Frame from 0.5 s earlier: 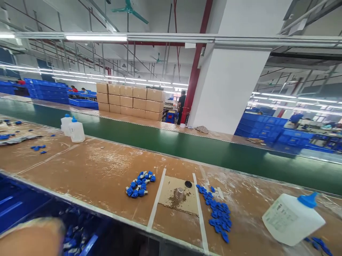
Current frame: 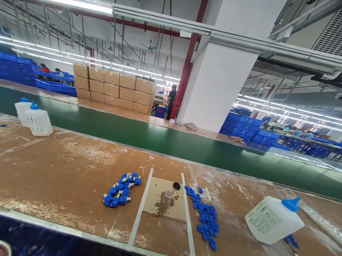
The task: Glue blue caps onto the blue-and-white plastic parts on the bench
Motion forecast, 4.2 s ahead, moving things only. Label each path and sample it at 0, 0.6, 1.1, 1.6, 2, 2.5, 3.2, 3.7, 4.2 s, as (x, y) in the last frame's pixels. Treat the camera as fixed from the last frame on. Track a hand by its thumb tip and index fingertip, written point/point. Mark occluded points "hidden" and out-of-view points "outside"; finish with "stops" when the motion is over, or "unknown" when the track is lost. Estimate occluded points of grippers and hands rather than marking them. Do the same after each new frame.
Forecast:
blue-and-white plastic part: hidden (123, 199) (127, 203) (131, 207) (133, 209) (144, 201) (144, 205) (145, 206) (147, 212)
blue cap: hidden hidden hidden hidden hidden (188, 211) (193, 213) (170, 197) (159, 212)

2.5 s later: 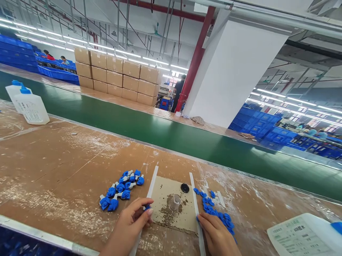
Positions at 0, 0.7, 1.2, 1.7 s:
blue-and-white plastic part: (147, 208) (147, 214) (148, 216) (151, 226)
blue cap: (198, 219) (204, 221) (178, 203) (165, 223)
left hand: (152, 209)/(154, 202) (148, 210)/(151, 206) (149, 211)/(149, 206) (152, 223)/(153, 208)
right hand: (205, 223)/(196, 217) (204, 221)/(201, 211) (181, 205)/(180, 185) (172, 227)/(174, 204)

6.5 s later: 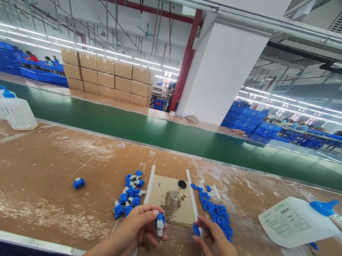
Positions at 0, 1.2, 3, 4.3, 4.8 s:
blue-and-white plastic part: (160, 223) (158, 223) (69, 215) stops
blue cap: (196, 230) (165, 220) hidden hidden hidden
blue-and-white plastic part: hidden hidden (129, 219) (147, 220) (148, 225)
blue cap: hidden hidden hidden (173, 207) (157, 220)
left hand: (160, 210)/(163, 212) (157, 216)/(158, 205) (128, 221)/(136, 216) (150, 216)/(151, 206) (150, 223)/(153, 205)
right hand: (198, 231)/(198, 217) (167, 225)/(173, 208) (200, 236)/(195, 232) (174, 209)/(177, 194) (159, 226)/(165, 208)

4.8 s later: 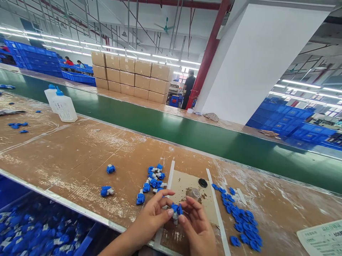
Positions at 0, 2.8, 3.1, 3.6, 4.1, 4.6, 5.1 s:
blue-and-white plastic part: (175, 211) (108, 178) stops
blue-and-white plastic part: hidden (167, 204) (168, 206) (169, 211) (168, 212) (157, 208) (132, 194)
blue cap: hidden hidden (198, 195) (186, 208) (175, 211) hidden hidden
left hand: (175, 210)/(176, 195) (168, 207)/(170, 195) (168, 207)/(171, 198) (170, 215)/(171, 197) (170, 215)/(172, 197) (162, 211)/(164, 201) (121, 183)/(125, 182)

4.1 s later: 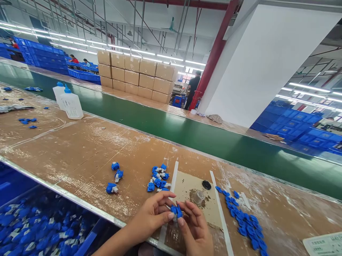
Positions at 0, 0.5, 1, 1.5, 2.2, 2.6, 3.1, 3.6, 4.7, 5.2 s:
blue-and-white plastic part: (174, 212) (163, 207) (138, 192) (118, 181) (118, 181) (118, 181) (118, 181) (118, 181) (118, 181) hidden
blue-and-white plastic part: hidden hidden hidden (167, 195) (168, 200) (168, 203) (165, 203) (170, 213) (161, 204) hidden
blue cap: hidden hidden hidden (230, 236) (228, 232) (227, 228) (203, 197) (191, 207) hidden hidden
left hand: (175, 215)/(176, 197) (166, 210)/(169, 200) (126, 181)/(130, 180) (166, 200)/(169, 195) (170, 205)/(176, 193) (170, 204)/(174, 194) (169, 200)/(171, 194) (170, 211)/(172, 195) (166, 207)/(168, 197) (129, 175)/(131, 173)
right hand: (182, 217)/(186, 204) (203, 226)/(207, 214) (243, 232)/(230, 222) (234, 230)/(228, 225) (230, 235)/(228, 229) (231, 230)/(226, 229) (205, 201)/(204, 192) (197, 211)/(197, 199) (219, 233)/(220, 223) unknown

